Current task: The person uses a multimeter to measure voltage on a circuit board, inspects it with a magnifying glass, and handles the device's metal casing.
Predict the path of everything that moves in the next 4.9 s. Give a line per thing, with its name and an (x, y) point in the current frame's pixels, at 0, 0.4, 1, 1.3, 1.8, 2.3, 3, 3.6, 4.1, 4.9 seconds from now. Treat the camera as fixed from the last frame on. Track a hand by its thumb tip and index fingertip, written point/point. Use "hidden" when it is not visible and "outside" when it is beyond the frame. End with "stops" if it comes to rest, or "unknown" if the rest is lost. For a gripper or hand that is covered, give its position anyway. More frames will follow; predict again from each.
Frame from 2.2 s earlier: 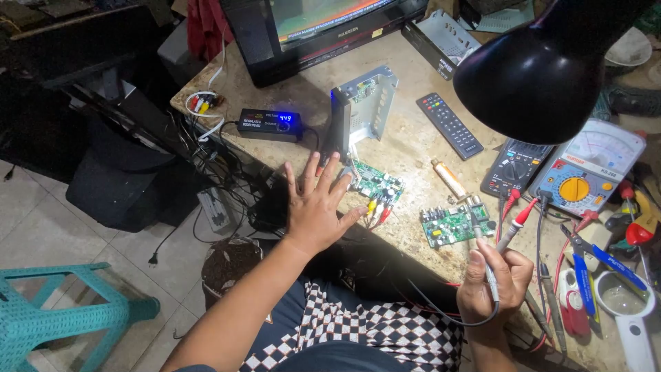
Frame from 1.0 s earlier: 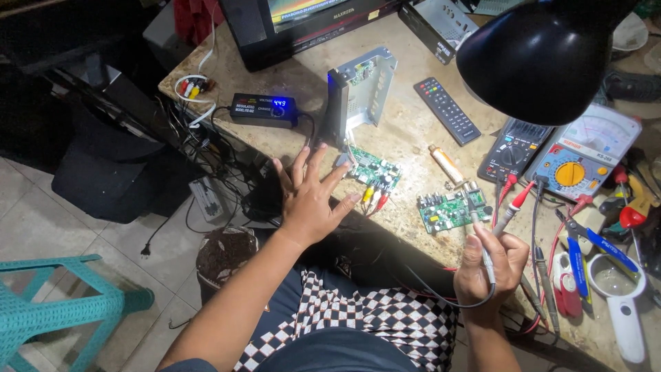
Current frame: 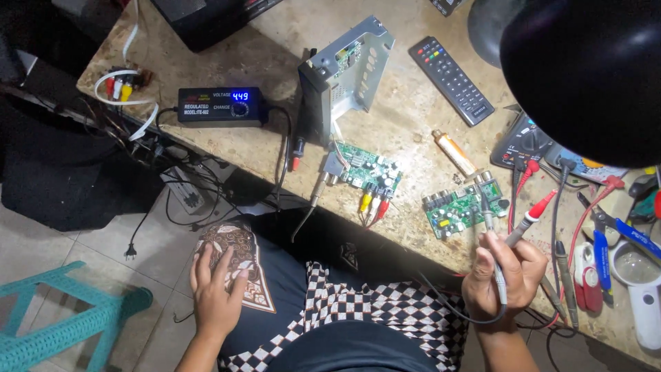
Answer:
grey multimeter probe with black lead: (494, 252) (491, 249) (488, 241) (488, 239) (485, 255) (470, 288) (356, 290) (282, 199) (286, 193) (314, 213)
red-tipped multimeter probe with red lead: (525, 225) (523, 229) (516, 229) (511, 230) (510, 233) (490, 252) (414, 279) (426, 229) (427, 224) (427, 215)
left hand: (243, 274)/(232, 250) (242, 251)/(232, 227) (240, 245)/(233, 223) (236, 247)/(229, 225) (239, 243)/(233, 223) (355, 282)/(361, 276) (375, 260)/(378, 248) (308, 190)/(306, 177) (313, 185)/(312, 175) (341, 203)/(338, 193)
right hand: (486, 253)/(492, 236) (480, 252)/(490, 234) (476, 249)/(489, 232) (475, 246)/(487, 228) (471, 255)/(485, 237) (459, 296)/(457, 265) (408, 331)/(401, 290) (427, 254)/(425, 219) (415, 213)/(416, 198) (406, 198)/(412, 191)

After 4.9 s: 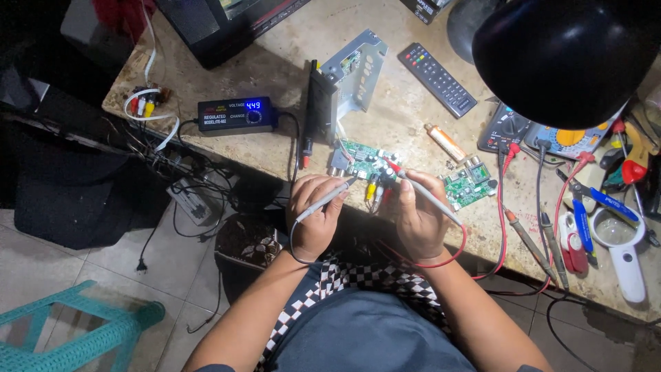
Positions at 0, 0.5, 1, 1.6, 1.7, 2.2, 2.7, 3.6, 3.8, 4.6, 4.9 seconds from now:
red-tipped multimeter probe with red lead: (423, 192) (424, 194) (429, 180) (410, 171) (411, 171) (407, 171) (406, 172) (417, 170) (414, 168) (436, 162) (419, 168)
right hand: (404, 179)/(409, 173) (404, 180)/(405, 176) (404, 172)/(408, 168) (387, 173)/(390, 171) (387, 172)/(390, 170) (386, 174)/(388, 170) (386, 178)/(390, 173) (393, 171)/(396, 169) (389, 172)/(393, 168) (416, 161)/(419, 157) (396, 168)/(399, 166)

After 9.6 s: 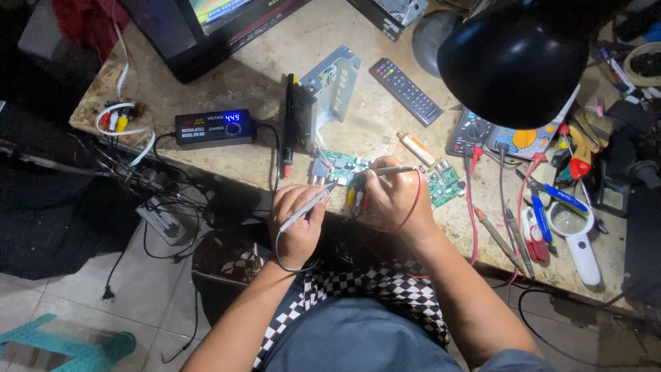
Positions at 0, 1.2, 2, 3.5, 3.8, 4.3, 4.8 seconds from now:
red-tipped multimeter probe with red lead: (387, 170) (387, 171) (410, 141) (382, 126) (383, 125) (380, 126) (373, 134)
right hand: (368, 176)/(372, 173) (368, 176)/(370, 173) (390, 145)/(390, 142) (367, 135)/(370, 154) (365, 134)/(366, 153) (366, 134)/(362, 153) (364, 137)/(364, 143)

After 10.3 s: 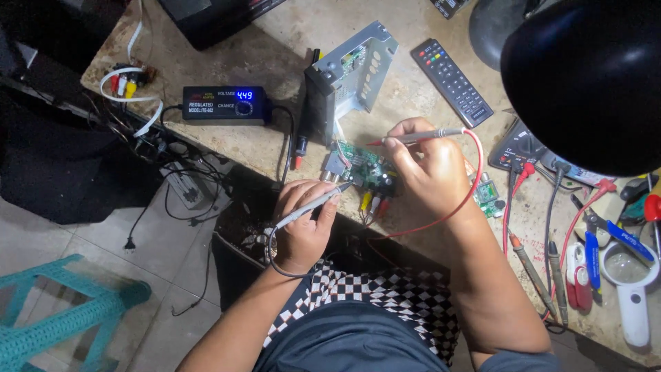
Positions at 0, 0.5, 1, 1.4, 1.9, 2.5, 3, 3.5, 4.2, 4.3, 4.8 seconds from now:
red-tipped multimeter probe with red lead: (416, 136) (383, 156) (419, 138) (418, 129) (408, 132) (408, 130) (407, 134) (406, 133) (408, 132) (416, 131) (384, 148)
right hand: (390, 143)/(390, 138) (373, 176)/(386, 170) (386, 153)/(397, 157) (397, 146)/(398, 156) (384, 148)/(389, 155) (385, 149)/(389, 157) (392, 158)/(395, 165) (391, 150)/(394, 158) (385, 150)/(388, 156) (393, 143)/(397, 152) (370, 171)/(386, 170)

